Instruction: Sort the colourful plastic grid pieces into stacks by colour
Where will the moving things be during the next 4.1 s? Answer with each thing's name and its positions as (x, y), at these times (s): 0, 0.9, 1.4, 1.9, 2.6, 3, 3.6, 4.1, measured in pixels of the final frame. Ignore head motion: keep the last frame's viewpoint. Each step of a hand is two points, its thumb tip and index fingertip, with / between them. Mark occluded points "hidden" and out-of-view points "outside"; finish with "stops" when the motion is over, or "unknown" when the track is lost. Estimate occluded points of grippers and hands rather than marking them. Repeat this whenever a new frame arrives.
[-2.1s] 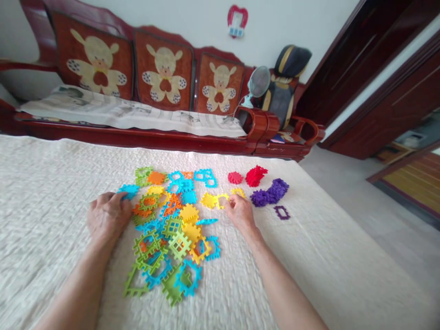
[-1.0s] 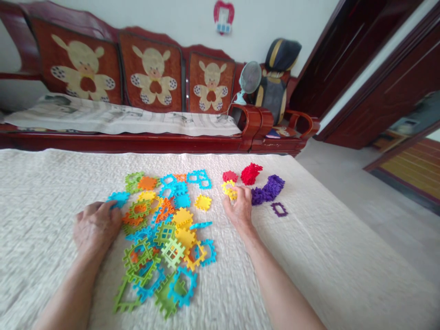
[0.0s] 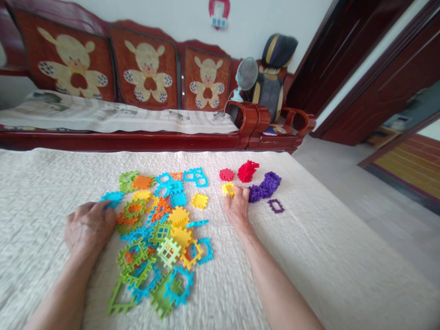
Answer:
yellow square frame piece: (192, 253) (192, 253) (192, 253) (192, 253) (192, 253) (192, 253) (192, 249) (219, 264)
left hand: (110, 206)/(110, 204) (110, 207)/(109, 204) (110, 207)/(112, 203) (109, 208)/(115, 202) (108, 209)/(110, 201) (90, 247)/(102, 229) (87, 296)/(103, 270) (87, 297)/(102, 271)
right hand: (229, 195)/(231, 188) (228, 195)/(223, 193) (219, 198)/(214, 196) (209, 202)/(206, 203) (207, 205)/(208, 210) (217, 229)/(212, 225) (189, 258)/(195, 240) (218, 276)/(224, 256)

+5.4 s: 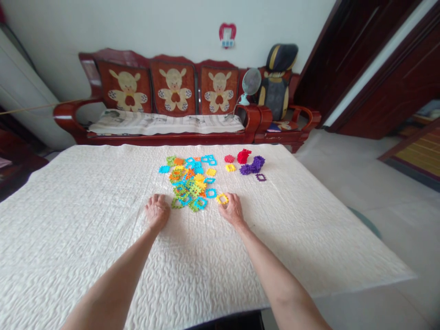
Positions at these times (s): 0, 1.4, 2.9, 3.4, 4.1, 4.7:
yellow square frame piece: (222, 200) (229, 165) stops
left hand: (163, 201)/(165, 196) (160, 190)/(160, 187) (161, 190)/(162, 187) (161, 190)/(162, 187) (160, 188)/(162, 185) (163, 182)/(167, 180)
right hand: (222, 203)/(223, 195) (229, 170)/(231, 163) (204, 178)/(202, 178) (205, 184)/(203, 181) (204, 181)/(201, 180) (184, 177)/(184, 175)

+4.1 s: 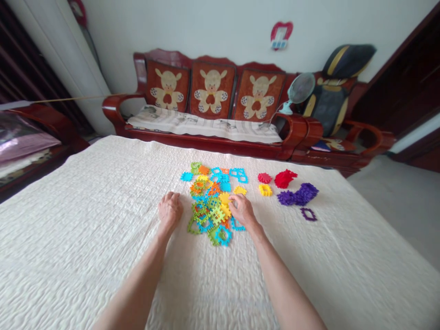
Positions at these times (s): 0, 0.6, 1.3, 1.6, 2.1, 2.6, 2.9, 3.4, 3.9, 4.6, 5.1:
yellow square frame piece: hidden hidden (223, 182) (252, 199) (254, 202) (244, 201) (244, 200) (245, 202) (248, 202) (264, 186) (264, 188)
left hand: (177, 199)/(180, 194) (182, 192)/(187, 189) (184, 191)/(189, 189) (184, 191)/(188, 190) (184, 191)/(187, 190) stops
right hand: (230, 203)/(227, 200) (207, 191)/(206, 188) (224, 185)/(223, 184) (249, 202)/(253, 196) (253, 208)/(249, 193) (248, 208)/(246, 195) (243, 202)/(248, 193) (245, 207)/(244, 196) (246, 207)/(248, 198) (262, 189)/(265, 183) (262, 191)/(266, 185)

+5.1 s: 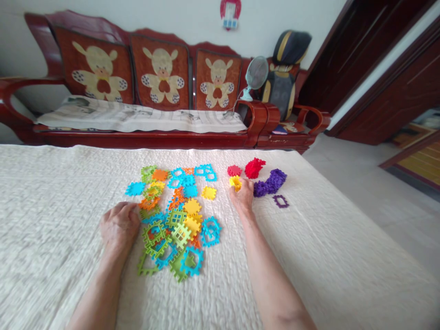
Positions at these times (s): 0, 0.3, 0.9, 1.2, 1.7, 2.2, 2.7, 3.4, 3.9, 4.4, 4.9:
right hand: (234, 187)/(237, 179) (233, 187)/(237, 179) (231, 185)/(236, 178) (232, 185)/(236, 178) (232, 186)/(236, 179) (232, 186)/(236, 179) (225, 185)/(224, 176) (208, 197)/(205, 186) (208, 198)/(204, 186) (214, 187)/(210, 185) (215, 195)/(209, 183)

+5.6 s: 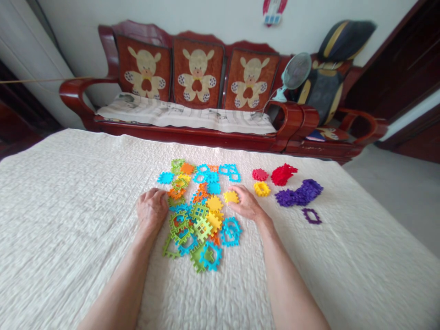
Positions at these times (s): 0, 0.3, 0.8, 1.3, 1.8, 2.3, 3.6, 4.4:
solid yellow square piece: (231, 197) (231, 199) (226, 200) (226, 200) (229, 199) (212, 204) (214, 206) (227, 200)
left hand: (161, 197)/(167, 195) (161, 197)/(167, 195) (162, 197)/(167, 195) (161, 197)/(167, 194) (162, 196)/(167, 195) (162, 197)/(168, 193) (176, 194)/(180, 191) (182, 198)/(183, 192)
right hand: (231, 203)/(228, 190) (229, 204)/(225, 194) (226, 207)/(221, 195) (227, 207)/(221, 195) (228, 206)/(223, 195) (215, 206)/(211, 195) (209, 214)/(207, 202) (219, 203)/(217, 190)

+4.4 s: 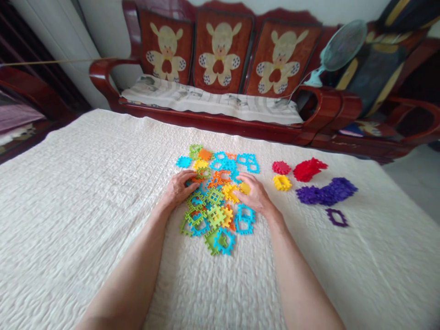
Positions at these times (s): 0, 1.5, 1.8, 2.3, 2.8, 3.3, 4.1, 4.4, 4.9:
yellow square frame piece: hidden hidden hidden hidden hidden (223, 192) (271, 186) (265, 198) (264, 199)
right hand: (235, 192)/(234, 179) (239, 186)/(234, 185) (235, 187)/(231, 186) (241, 184)/(237, 182) (233, 186)/(227, 187) (220, 192)/(219, 192) (261, 190)/(263, 192) (272, 200)/(267, 195) (271, 208)/(259, 190)

